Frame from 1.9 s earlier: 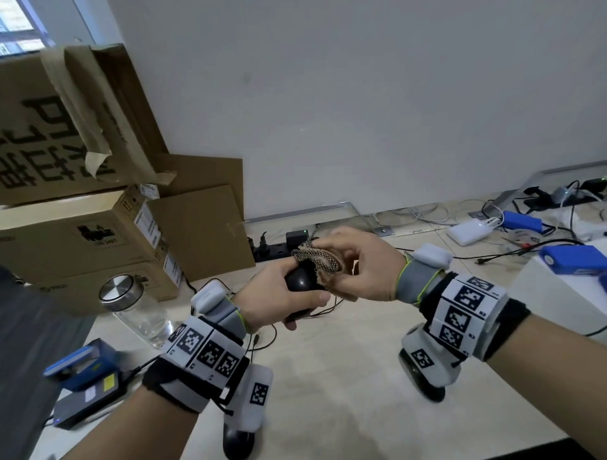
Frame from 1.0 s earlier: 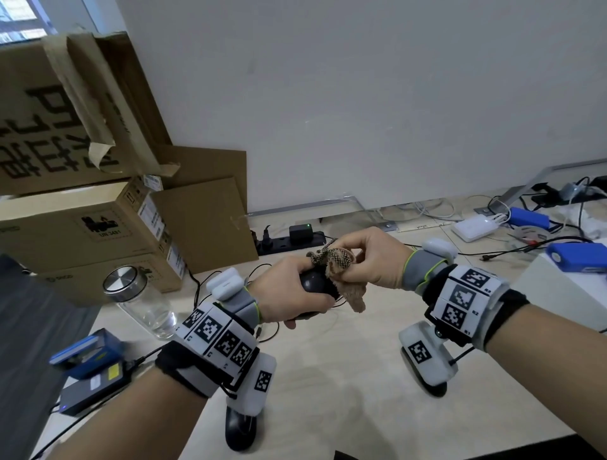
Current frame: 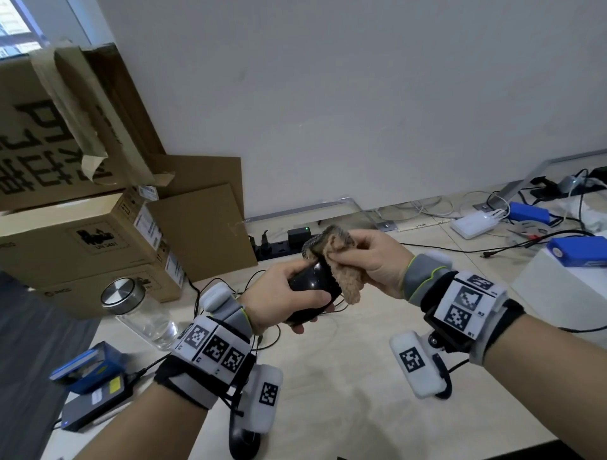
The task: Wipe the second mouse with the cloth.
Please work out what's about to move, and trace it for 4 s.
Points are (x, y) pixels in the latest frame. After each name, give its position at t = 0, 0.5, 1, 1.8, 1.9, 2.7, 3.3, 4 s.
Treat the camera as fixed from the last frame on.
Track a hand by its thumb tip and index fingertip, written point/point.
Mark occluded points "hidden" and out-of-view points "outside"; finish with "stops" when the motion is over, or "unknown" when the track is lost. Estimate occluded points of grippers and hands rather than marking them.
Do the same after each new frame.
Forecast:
brown patterned cloth: (338, 256) (331, 264) (329, 270) (330, 267) (330, 269) (350, 224) (342, 231) (333, 240)
left hand: (329, 296)/(331, 279) (331, 295)/(328, 283) (330, 299)/(326, 287) (333, 303)/(327, 289) (333, 305)/(327, 292) (292, 248)/(325, 260) (269, 247)/(323, 256) (263, 243)/(327, 255)
right hand: (326, 255)/(325, 252) (329, 270)/(313, 255) (326, 278)/(312, 266) (324, 269)/(317, 264) (324, 276)/(317, 266) (350, 220)/(353, 213) (337, 222)/(340, 232) (332, 231)/(328, 237)

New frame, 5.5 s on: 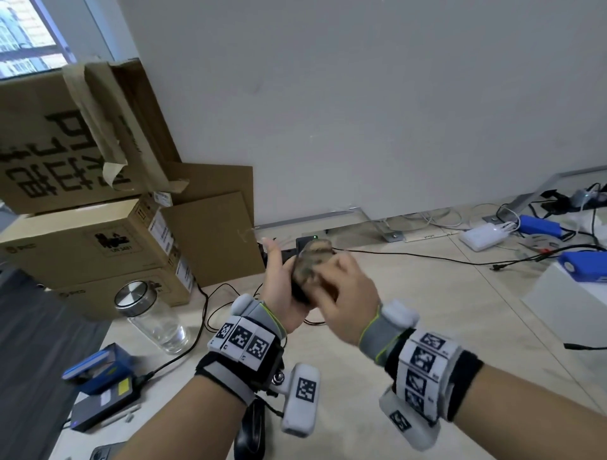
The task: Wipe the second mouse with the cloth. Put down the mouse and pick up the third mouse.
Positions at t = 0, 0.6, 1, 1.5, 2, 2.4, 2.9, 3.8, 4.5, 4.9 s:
glossy black wired mouse: (301, 285) (320, 267) (314, 270) (313, 277) (318, 275) (321, 280) (312, 266) (329, 285) (330, 317) (330, 395)
brown patterned cloth: (312, 261) (342, 246) (336, 242) (321, 246) (339, 239) (339, 243) (338, 251) (350, 275) (349, 261) (351, 238)
left hand: (266, 233)/(324, 252) (299, 243)/(320, 258) (298, 243)/(329, 263) (300, 246)/(330, 263) (301, 244)/(329, 259) (321, 246)/(332, 262) (293, 249)/(323, 249) (339, 302)/(343, 267) (334, 334)/(337, 304) (339, 414)/(336, 387)
right hand: (309, 282)/(307, 274) (343, 233)/(336, 237) (336, 235)/(331, 234) (319, 249)/(320, 252) (338, 231)/(332, 233) (338, 230)/(335, 238) (334, 238)/(329, 247) (351, 252)/(338, 253) (349, 235)/(347, 251) (353, 210)/(351, 222)

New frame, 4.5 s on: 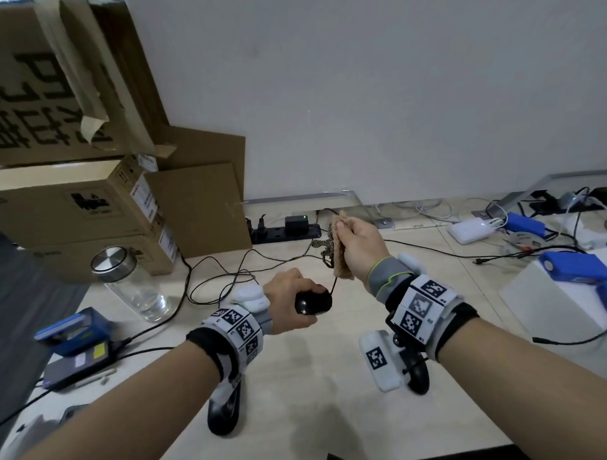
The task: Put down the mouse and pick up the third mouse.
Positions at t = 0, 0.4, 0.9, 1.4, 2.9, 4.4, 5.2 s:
glossy black wired mouse: (313, 302) (308, 377) (298, 414) stops
brown patterned cloth: (337, 248) (340, 224) (342, 256) (339, 256) (367, 212) (348, 213) (339, 240)
left hand: (315, 318)/(322, 289) (315, 395)/(314, 370) (325, 380)/(300, 354) (322, 274)/(316, 279) (310, 267)/(297, 277) (307, 266)/(307, 257) (318, 317)/(302, 316)
right hand: (339, 221)/(335, 237) (345, 195)/(341, 207) (347, 230)/(340, 239) (350, 225)/(344, 222) (385, 176)/(369, 183) (364, 179)/(353, 180) (351, 209)/(344, 220)

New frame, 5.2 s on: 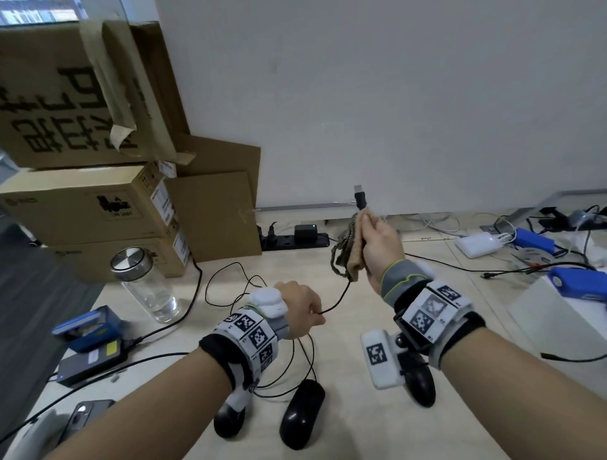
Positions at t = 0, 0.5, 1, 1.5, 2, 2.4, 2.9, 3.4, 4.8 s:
glossy black wired mouse: (303, 414) (303, 414) (303, 414) (303, 414) (303, 414) (303, 414) (309, 405) (383, 376) hidden
black wired mouse: (229, 418) (229, 418) (229, 418) (229, 418) (229, 418) (229, 418) (229, 418) (229, 418) (247, 349)
brown patterned cloth: (351, 246) (349, 259) (348, 258) (350, 268) (356, 274) (340, 274) (373, 318) (423, 341) (320, 341)
left hand: (328, 320)/(313, 319) (328, 262)/(332, 280) (342, 263)/(347, 287) (348, 276)/(348, 304) (327, 267)/(331, 277) (339, 296)/(336, 309) (321, 431)/(299, 394) (395, 394)/(368, 365) (266, 367)/(250, 353)
right hand: (364, 216)/(356, 226) (366, 238)/(353, 239) (358, 236)/(345, 239) (368, 250)/(358, 265) (386, 253)/(360, 259) (346, 256)/(337, 278) (372, 294)/(376, 314) (420, 315)/(425, 337) (332, 314)/(322, 320)

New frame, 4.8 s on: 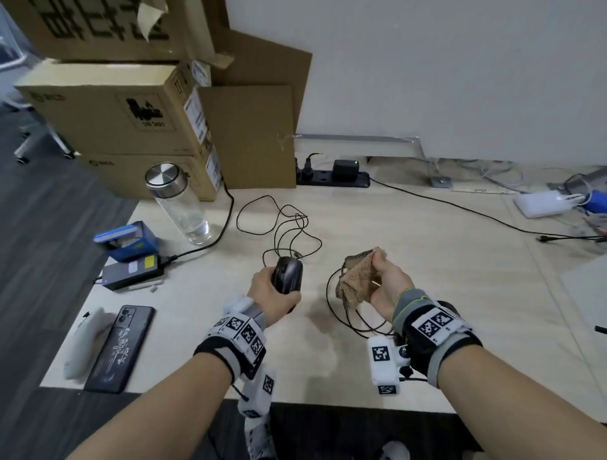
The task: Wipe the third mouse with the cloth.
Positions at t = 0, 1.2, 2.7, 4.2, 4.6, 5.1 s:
black wired mouse: (287, 276) (351, 226) hidden (357, 190) (363, 186) (360, 180)
brown patterned cloth: (357, 278) (333, 199) (338, 183) (348, 181) (355, 174) (395, 158)
left hand: (299, 295)/(283, 279) (299, 175)/(357, 194) (324, 231)/(332, 222) (335, 165)/(360, 182) (338, 174)/(356, 187) (330, 171)/(356, 195)
right hand: (375, 253)/(362, 258) (338, 207)/(323, 194) (346, 206)/(322, 187) (361, 193)/(357, 166) (364, 184)/(358, 169) (402, 150)/(397, 148)

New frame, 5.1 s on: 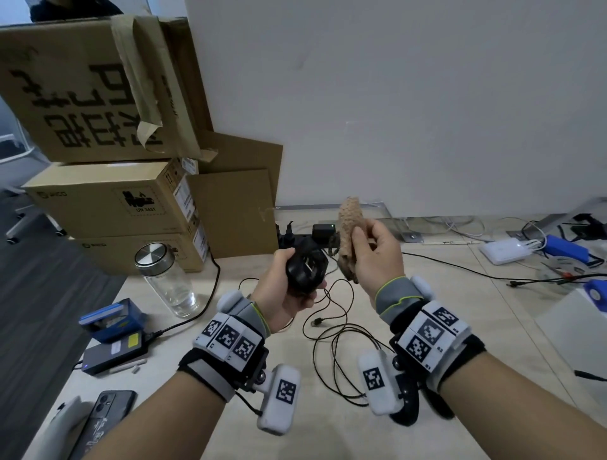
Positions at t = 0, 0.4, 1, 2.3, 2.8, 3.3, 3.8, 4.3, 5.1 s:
black wired mouse: (306, 268) (296, 282) (311, 268) (312, 269) (302, 277) (305, 265) (302, 266) (310, 265) (305, 270)
brown patterned cloth: (350, 234) (300, 258) (350, 235) (329, 234) (301, 256) (320, 246) (309, 231) (338, 220) (300, 237)
left hand: (297, 249)/(322, 267) (288, 245)/(319, 263) (297, 252)/(327, 268) (301, 254)/(324, 268) (299, 248)/(317, 263) (300, 244)/(324, 257) (291, 245)/(307, 261) (305, 247)/(312, 253) (260, 223)/(320, 234)
right hand: (355, 228)/(350, 227) (305, 270)/(309, 265) (350, 233)/(349, 227) (328, 241)/(332, 242) (321, 263)/(308, 243) (320, 257)/(322, 255) (315, 243)/(310, 229) (345, 223)/(340, 231) (316, 241)/(302, 231)

